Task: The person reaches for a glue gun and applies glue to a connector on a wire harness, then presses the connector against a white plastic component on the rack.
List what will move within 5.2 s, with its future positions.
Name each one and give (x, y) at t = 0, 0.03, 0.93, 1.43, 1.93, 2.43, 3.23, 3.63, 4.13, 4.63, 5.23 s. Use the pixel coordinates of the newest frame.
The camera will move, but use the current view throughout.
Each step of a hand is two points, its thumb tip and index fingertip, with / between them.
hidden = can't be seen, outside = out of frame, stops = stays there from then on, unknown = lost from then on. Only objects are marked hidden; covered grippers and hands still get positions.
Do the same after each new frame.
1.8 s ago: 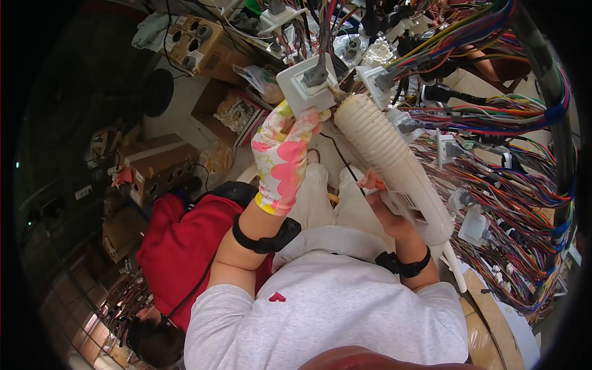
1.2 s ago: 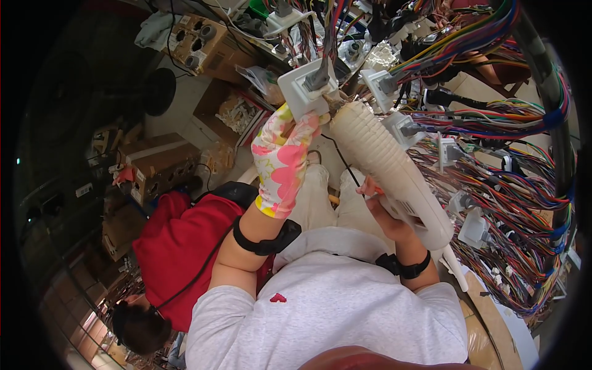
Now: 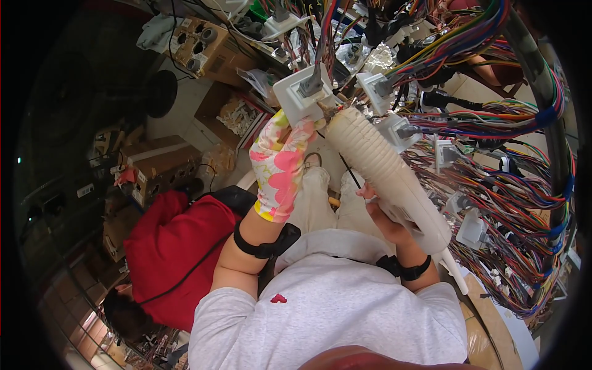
white hot glue gun: (388, 178) (386, 177) (392, 172) (392, 172) (380, 163) (378, 163) (383, 161) (385, 163) (382, 162) (382, 161) (378, 170)
white square harness connector: (304, 94) (304, 94) (301, 94) (295, 94) (306, 87) (309, 86) (308, 86) (313, 84) (306, 86) stops
left hand: (305, 128)/(301, 109) (303, 128)/(300, 110) (302, 121)/(300, 105) (288, 118)/(291, 102) (282, 108)/(291, 99) (286, 102)/(293, 105) (284, 103)/(295, 93) (285, 99)/(289, 99) (283, 103)/(292, 91) (280, 104)/(292, 89) (282, 104)/(286, 96)
right hand: (370, 204)/(374, 186) (373, 204)/(377, 186) (372, 201)/(374, 181) (375, 200)/(372, 179) (363, 193)/(362, 162) (360, 190)/(366, 160) (365, 189)/(363, 170) (369, 192)/(372, 175) (363, 192)/(367, 171) (368, 189)/(367, 168) (363, 199)/(361, 175)

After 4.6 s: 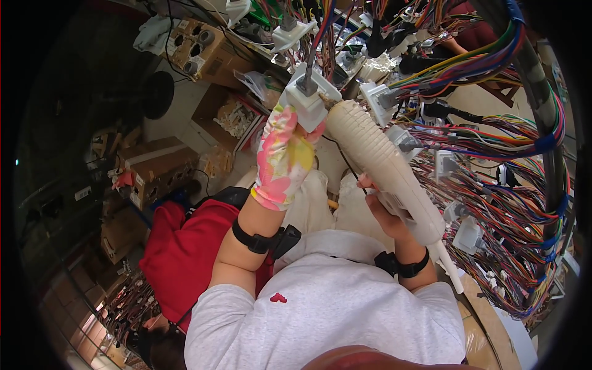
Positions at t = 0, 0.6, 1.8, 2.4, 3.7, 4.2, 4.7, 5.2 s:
white hot glue gun: (385, 171) (380, 180) (386, 180) (382, 179) (382, 184) (385, 179) (381, 183) (386, 178)
left hand: (285, 114)/(297, 98) (286, 114)/(291, 104) (324, 111)/(332, 82) (321, 112)/(328, 82) (321, 116)/(329, 82) (320, 107)/(327, 81) (317, 116)/(325, 81) (318, 111)/(326, 83)
right hand: (370, 198)/(370, 179) (364, 208)/(363, 185) (377, 203)/(393, 176) (370, 202)/(372, 186) (369, 202)/(366, 190) (368, 201)/(371, 186) (370, 202)/(365, 189) (372, 200)/(372, 187)

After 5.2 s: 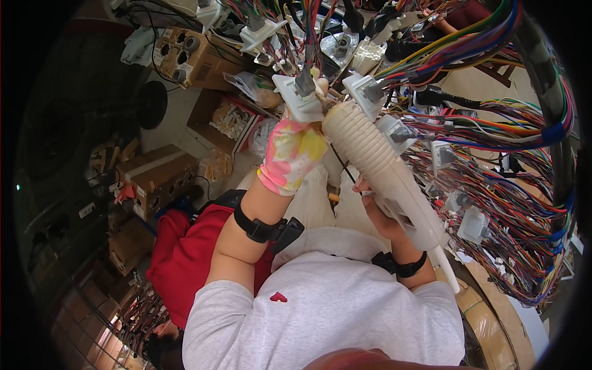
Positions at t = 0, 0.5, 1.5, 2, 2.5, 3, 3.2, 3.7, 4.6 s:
white square harness connector: (299, 96) (299, 97) (304, 89) (308, 82) (308, 84) stops
left hand: (305, 109)/(312, 79) (306, 115)/(314, 77) (296, 98)/(299, 76) (297, 88)/(297, 69) (293, 87)/(290, 64) stops
right hand: (369, 198)/(368, 185) (367, 200)/(366, 189) (371, 206)/(377, 177) (367, 204)/(366, 173) (363, 202)/(368, 168) (369, 202)/(379, 170) (375, 198)/(384, 180) (367, 194)/(364, 179) (362, 205)/(361, 185)

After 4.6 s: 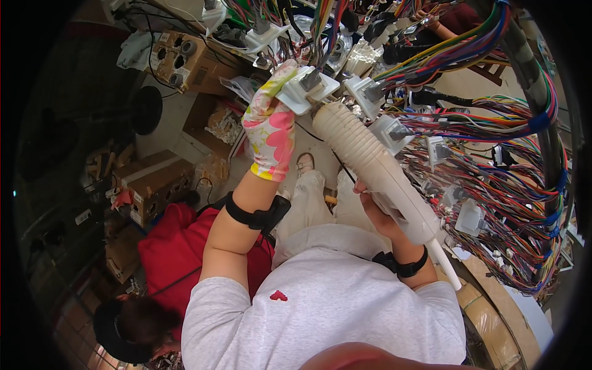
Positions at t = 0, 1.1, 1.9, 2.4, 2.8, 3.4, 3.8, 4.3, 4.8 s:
white hot glue gun: (376, 172) (383, 171) (384, 167) (387, 163) (385, 165) (386, 163) (388, 167) (393, 168) (381, 173)
left hand: (291, 93)/(287, 72) (290, 93)/(286, 73) (290, 94)/(285, 70) (288, 93)/(285, 71) (291, 91)/(286, 68) (289, 91)/(285, 68) (290, 97)/(286, 77) (303, 102)/(305, 76) (298, 106)/(304, 80)
right hand: (362, 202)/(361, 182) (372, 198)/(379, 179) (370, 197)/(372, 172) (374, 193)/(377, 167) (372, 197)/(375, 170) (375, 193)/(381, 160) (375, 196)/(378, 167) (378, 200)/(385, 165) (366, 205)/(370, 184)

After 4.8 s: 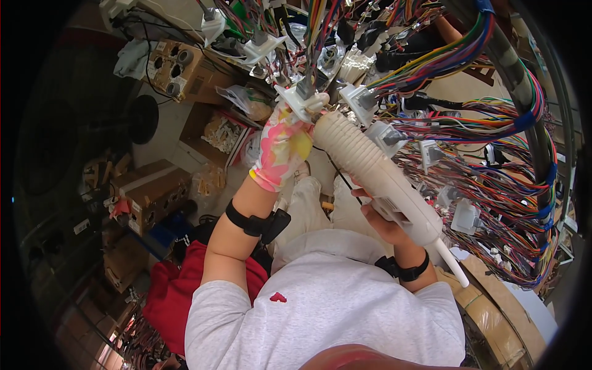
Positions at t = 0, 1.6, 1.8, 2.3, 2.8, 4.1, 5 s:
white hot glue gun: (377, 177) (412, 205) (405, 207) (400, 215) (389, 211) (395, 206) (389, 207)
white square harness connector: (302, 98) (392, 144) stops
white square harness connector: (263, 47) (345, 93) (339, 134) (354, 150) (347, 140) (353, 140) (347, 136)
left hand: (297, 114)/(302, 89) (352, 117)/(348, 109) (327, 149)/(329, 136) (348, 167)/(346, 155) (342, 162)/(341, 150) (349, 159)/(348, 146) (336, 160)/(341, 146)
right hand: (364, 208)/(367, 187) (391, 234)/(408, 201) (389, 235)/(399, 208) (386, 233)/(385, 216) (380, 229)/(384, 208) (380, 222)/(381, 217) (379, 224)/(378, 219)

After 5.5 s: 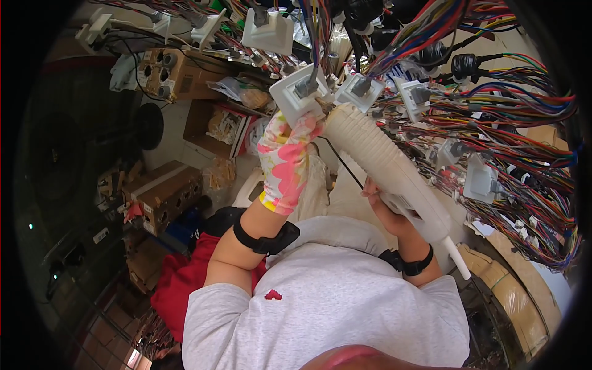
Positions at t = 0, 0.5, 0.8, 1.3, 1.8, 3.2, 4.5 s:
white square harness connector: (300, 94) (298, 94) (301, 94) (311, 94) (314, 93) (309, 95) (308, 95)
left hand: (307, 123)/(304, 109) (307, 119)/(305, 103) (307, 119)/(305, 104) (295, 116)/(298, 112) (294, 116)/(300, 102) (290, 115)/(294, 107) (301, 132)/(306, 110)

